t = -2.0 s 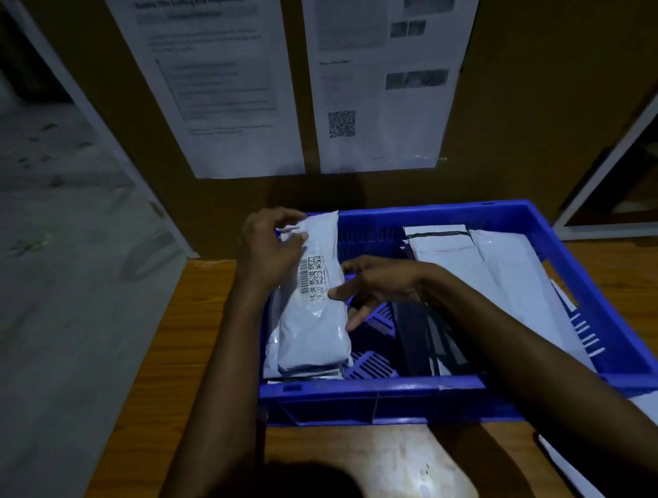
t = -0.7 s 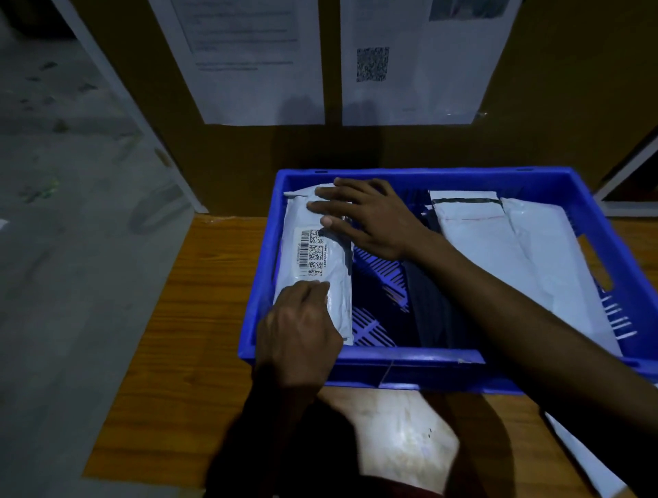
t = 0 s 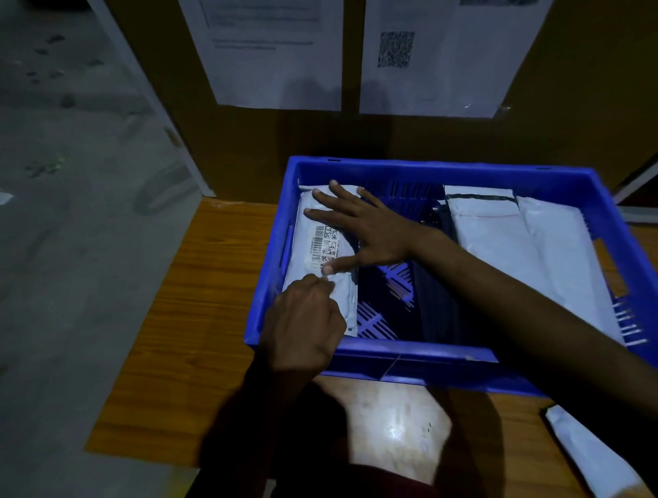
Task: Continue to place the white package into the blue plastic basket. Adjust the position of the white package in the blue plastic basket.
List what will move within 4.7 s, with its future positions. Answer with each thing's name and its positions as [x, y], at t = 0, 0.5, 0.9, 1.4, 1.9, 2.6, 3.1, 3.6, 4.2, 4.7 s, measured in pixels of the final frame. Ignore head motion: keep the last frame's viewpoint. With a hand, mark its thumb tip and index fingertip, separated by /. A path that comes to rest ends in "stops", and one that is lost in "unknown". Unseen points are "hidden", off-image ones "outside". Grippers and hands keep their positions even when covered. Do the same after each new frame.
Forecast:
white mailer package with black strip: [498, 246] [498, 246] [498, 246] [498, 246] [498, 246] [492, 271] [490, 272] [482, 270] [441, 219] [460, 188]
left hand: [328, 296]/[329, 291] [323, 289]/[328, 286] [335, 288]/[320, 307] [330, 284]/[325, 295] [415, 222]/[416, 229] [381, 283]/[372, 275] [389, 289]/[381, 277] [425, 264]/[428, 274] [416, 202]/[412, 207] [422, 215]/[412, 198]
right hand: [327, 265]/[311, 206] [335, 275]/[310, 198] [339, 284]/[316, 206] [344, 287]/[312, 200] [481, 194]/[495, 178] [467, 245]/[504, 222] [467, 246]/[510, 215] [480, 241]/[528, 210] [473, 191]/[511, 164] [496, 147]/[493, 133]

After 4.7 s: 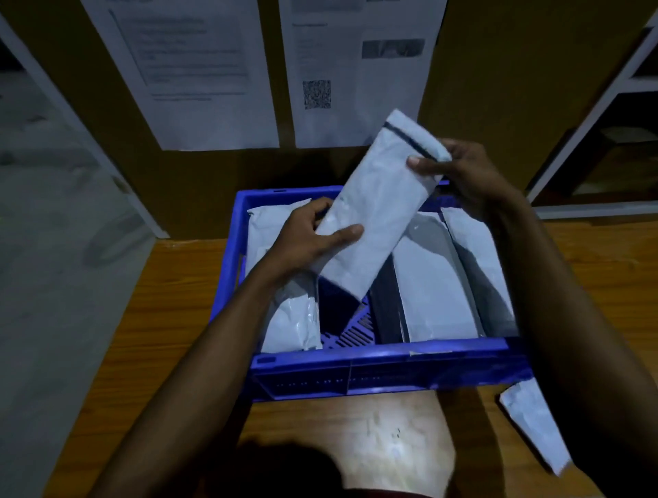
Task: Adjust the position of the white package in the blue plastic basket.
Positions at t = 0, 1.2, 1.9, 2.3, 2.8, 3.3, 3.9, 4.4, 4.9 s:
white mailer package with black strip: [379, 203] [378, 200] [386, 184] [392, 202] [370, 205] [296, 229] [283, 272] [279, 273] [280, 278]
left hand: [358, 230]/[349, 217] [298, 199]/[298, 188] [311, 191]/[306, 191] [327, 207]/[324, 212] [323, 239]/[321, 256] [262, 286]/[239, 284] [276, 302]/[267, 286] [305, 315]/[303, 301] [294, 303]/[293, 312]
right hand: [409, 168]/[407, 156] [441, 199]/[451, 176] [451, 171]/[446, 182] [450, 165]/[438, 177] [423, 165]/[427, 148] [336, 177]/[337, 160] [317, 214]/[321, 206] [289, 270]/[270, 240] [286, 277]/[269, 245]

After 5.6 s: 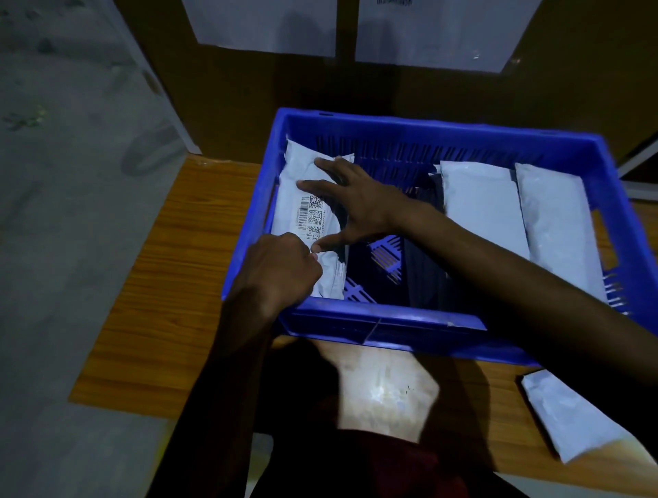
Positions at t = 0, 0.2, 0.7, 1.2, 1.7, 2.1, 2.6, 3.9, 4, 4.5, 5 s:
white mailer package with black strip: [311, 221] [312, 220] [315, 215] [323, 210] [323, 219] stops
glossy white package with folded flap: [483, 216] [483, 216] [483, 216] [483, 216] [490, 245] [489, 249] [468, 208] [467, 113] [467, 112] [467, 95] [462, 111]
left hand: [315, 251]/[305, 260] [317, 249]/[310, 263] [315, 241]/[314, 239] [333, 232]/[318, 209] [464, 208]/[436, 214] [475, 230]/[448, 224] [454, 169]/[446, 169] [388, 121]/[391, 82] [388, 132]/[393, 83] [393, 103]/[390, 89] [394, 99]/[388, 100]
right hand: [315, 247]/[302, 179] [315, 247]/[302, 182] [321, 236]/[308, 166] [364, 161]/[359, 137] [469, 186]/[471, 166] [462, 196]/[468, 165] [500, 132]/[494, 141] [532, 133]/[529, 99] [530, 136]/[528, 99] [520, 118]/[515, 143] [516, 111]/[517, 135]

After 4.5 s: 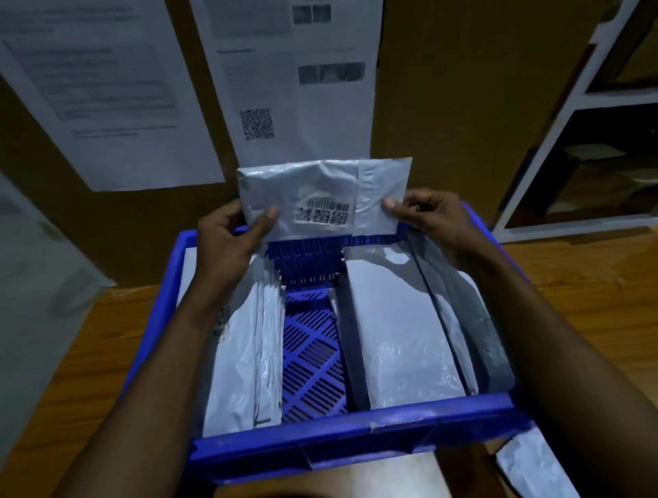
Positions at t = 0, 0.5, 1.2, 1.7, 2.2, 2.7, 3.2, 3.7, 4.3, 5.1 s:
glossy white package with folded flap: [324, 198] [325, 211] [343, 216] [321, 234] [214, 300] [212, 343] [227, 339] [204, 334] [202, 335] [208, 336]
left hand: [276, 212]/[272, 201] [274, 209]/[274, 209] [310, 249]/[302, 238] [286, 223]/[288, 229] [173, 283]/[169, 288] [225, 345]/[227, 316] [254, 340]/[242, 312] [262, 346]/[245, 308] [248, 344]/[237, 310] [251, 352]/[243, 317]
right hand: [388, 204]/[393, 222] [383, 199]/[392, 216] [378, 199]/[368, 190] [358, 215]/[349, 214] [267, 264]/[268, 236] [245, 298]/[267, 271] [284, 256]/[292, 272] [250, 258]/[206, 319] [287, 216]/[271, 260] [268, 237]/[269, 273]

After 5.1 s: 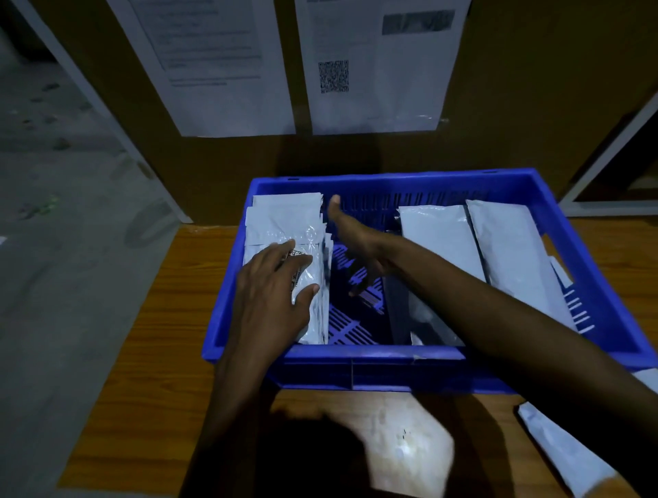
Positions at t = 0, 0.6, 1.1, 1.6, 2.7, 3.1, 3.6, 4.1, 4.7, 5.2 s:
white mailer package with black strip and barcode: [444, 241] [444, 241] [444, 241] [444, 241] [444, 241] [444, 241] [458, 285] [427, 242] [409, 154] [412, 151]
left hand: [314, 288]/[308, 259] [309, 281]/[304, 257] [305, 274]/[302, 254] [305, 276]/[302, 256] [303, 277]/[300, 258] [361, 245]/[357, 224] [434, 266]/[404, 263] [409, 207]/[401, 214] [310, 162]/[301, 134] [320, 164]/[316, 139]
right hand: [334, 190]/[327, 224] [338, 187]/[302, 240] [321, 214]/[280, 268] [331, 212]/[296, 258] [347, 152]/[326, 196] [394, 178]/[393, 181] [422, 209]/[423, 203] [448, 169]/[446, 148] [490, 150]/[478, 139] [495, 149]/[487, 124]

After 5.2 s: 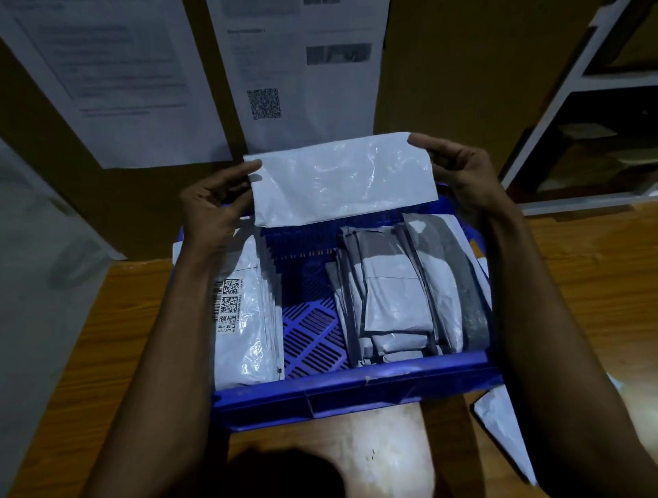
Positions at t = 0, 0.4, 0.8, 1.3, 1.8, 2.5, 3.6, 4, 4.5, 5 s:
white mailer package with black strip and barcode: [341, 181] [324, 162] [314, 182] [330, 226] [322, 202] [318, 301] [311, 332] stops
small folded white package: [393, 282] [393, 282] [393, 282] [393, 282] [393, 282] [393, 282] [393, 282] [389, 281] [395, 287] [366, 255]
left hand: [259, 191]/[252, 166] [251, 175]/[254, 176] [239, 171]/[241, 173] [277, 176]/[275, 176] [295, 202]/[289, 199] [288, 209]/[289, 202] [298, 219]/[299, 210] [373, 267]/[357, 280] [381, 287]/[364, 292] [345, 238]/[335, 232]
right hand: [423, 167]/[414, 145] [412, 170]/[408, 171] [398, 177]/[388, 164] [353, 222]/[345, 215] [354, 193]/[352, 193] [332, 292]/[337, 292] [315, 293]/[311, 285] [405, 234]/[390, 230] [395, 237]/[387, 226] [387, 201]/[380, 194]

